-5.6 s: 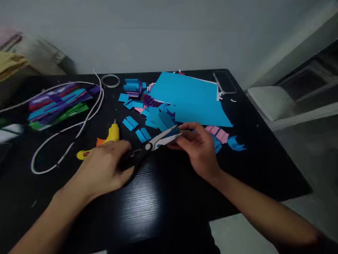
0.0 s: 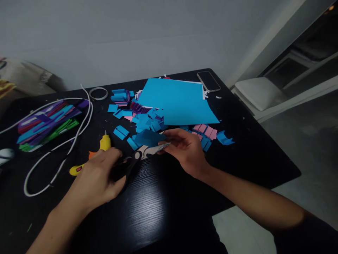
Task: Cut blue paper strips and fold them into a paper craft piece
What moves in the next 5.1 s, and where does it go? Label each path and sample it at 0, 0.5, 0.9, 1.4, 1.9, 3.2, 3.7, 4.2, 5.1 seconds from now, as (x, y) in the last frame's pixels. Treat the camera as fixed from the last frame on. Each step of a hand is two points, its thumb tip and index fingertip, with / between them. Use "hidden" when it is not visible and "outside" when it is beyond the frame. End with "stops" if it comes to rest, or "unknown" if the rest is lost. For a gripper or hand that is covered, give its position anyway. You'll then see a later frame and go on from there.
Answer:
black-handled scissors: (137, 155) (138, 155) (138, 155) (137, 154) (143, 146) (147, 149) stops
blue paper strip: (150, 138) (151, 138) (150, 139) (151, 138) (156, 146) (149, 157) (147, 157) (149, 166) (148, 170)
left hand: (127, 167)/(121, 166) (126, 169)/(122, 168) (124, 168)/(121, 170) (124, 168)/(118, 176) (137, 165)/(130, 171) (149, 166)/(148, 159) (143, 162)/(146, 161) (142, 167)/(148, 164) (144, 172)/(147, 172)
right hand: (158, 147)/(162, 136) (158, 146)/(161, 136) (158, 146)/(161, 137) (157, 143)/(162, 136) (158, 146)/(156, 137) (148, 166)/(148, 151) (150, 161)/(148, 149) (152, 165)/(148, 165) (149, 170)/(147, 170)

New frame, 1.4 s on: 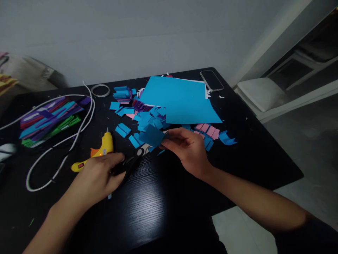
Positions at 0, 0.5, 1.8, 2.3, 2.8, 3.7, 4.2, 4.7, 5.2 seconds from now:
black-handled scissors: (139, 152) (145, 144) (150, 147) stops
blue paper strip: (154, 136) (158, 144) (151, 155) (149, 155) (150, 164) (150, 168) (149, 168) (150, 169) (152, 167)
left hand: (126, 165)/(119, 173) (138, 163)/(132, 169) (151, 164)/(150, 158) (145, 160)/(148, 159) (144, 165)/(149, 162) (146, 170)/(148, 170) (144, 171)/(149, 167) (146, 171)/(150, 167) (148, 171)/(151, 165)
right hand: (160, 142)/(164, 135) (161, 144)/(159, 135) (150, 164)/(150, 149) (152, 159)/(150, 147) (153, 164)/(150, 163) (151, 168)/(149, 168) (153, 168)/(146, 167) (153, 169)/(148, 169) (153, 168)/(152, 169)

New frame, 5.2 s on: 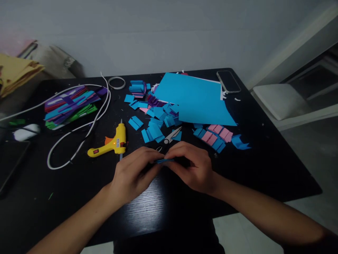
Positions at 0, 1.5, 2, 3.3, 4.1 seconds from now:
blue paper strip: (165, 161) (160, 153) (160, 152) (161, 152) (159, 154)
left hand: (159, 164)/(164, 159) (154, 158)/(157, 147) (161, 155)/(158, 154) (160, 155)/(157, 156) (158, 158)/(156, 161)
right hand: (165, 162)/(166, 162) (163, 155)/(164, 147) (163, 153)/(163, 146) (162, 156)/(161, 145) (161, 160)/(162, 148)

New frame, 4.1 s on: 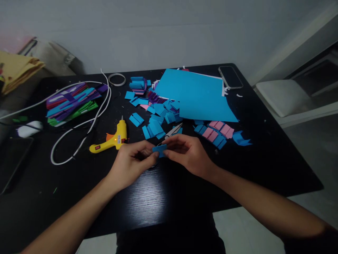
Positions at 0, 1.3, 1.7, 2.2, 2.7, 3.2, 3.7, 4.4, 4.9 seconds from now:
blue paper strip: (160, 150) (160, 154) (161, 153) (163, 152) (161, 152) (160, 151) (159, 149) (163, 151) (172, 135)
right hand: (162, 155)/(163, 144) (163, 157)/(164, 146) (163, 155)/(163, 144) (163, 155)/(162, 143) (160, 155)/(163, 142) (163, 152)/(166, 138) (165, 150)/(165, 140) (159, 153)/(162, 150) (170, 136)/(171, 134)

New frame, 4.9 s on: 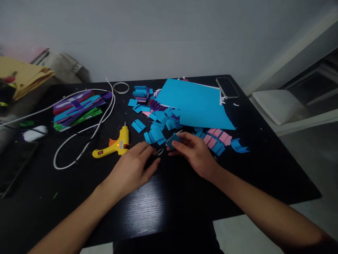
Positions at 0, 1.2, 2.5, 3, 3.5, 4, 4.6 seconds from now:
black-handled scissors: (166, 144) (158, 144) stops
blue paper strip: (173, 141) (181, 132) (178, 136) stops
left hand: (158, 160)/(157, 157) (157, 161)/(141, 160) stops
right hand: (171, 142)/(172, 140) (181, 131)/(183, 126) (179, 134)/(180, 129) stops

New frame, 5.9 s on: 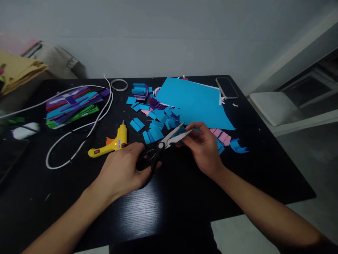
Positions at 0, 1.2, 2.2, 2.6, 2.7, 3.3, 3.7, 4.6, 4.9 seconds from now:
black-handled scissors: (161, 145) (161, 146) (161, 145) (161, 145) (161, 146) (161, 145) (155, 138) (165, 137) (165, 137)
blue paper strip: (180, 134) (179, 134) (179, 134) (179, 134) (179, 134) (179, 135) (180, 135) (165, 156) (164, 159)
left hand: (156, 161)/(141, 162) (156, 161)/(141, 165) (147, 162)/(141, 163) (146, 161)/(140, 165) (146, 161)/(139, 166) (146, 160)/(139, 165) (147, 155)/(136, 164) (152, 153)/(150, 147) (158, 157)/(158, 155)
right hand: (179, 135)/(187, 130) (178, 134)/(187, 128) (179, 135)/(187, 128) (178, 134)/(186, 128) (178, 135)/(186, 127) (178, 135)/(186, 128) (178, 134)/(183, 127) (164, 156)/(168, 143) (162, 162)/(164, 146)

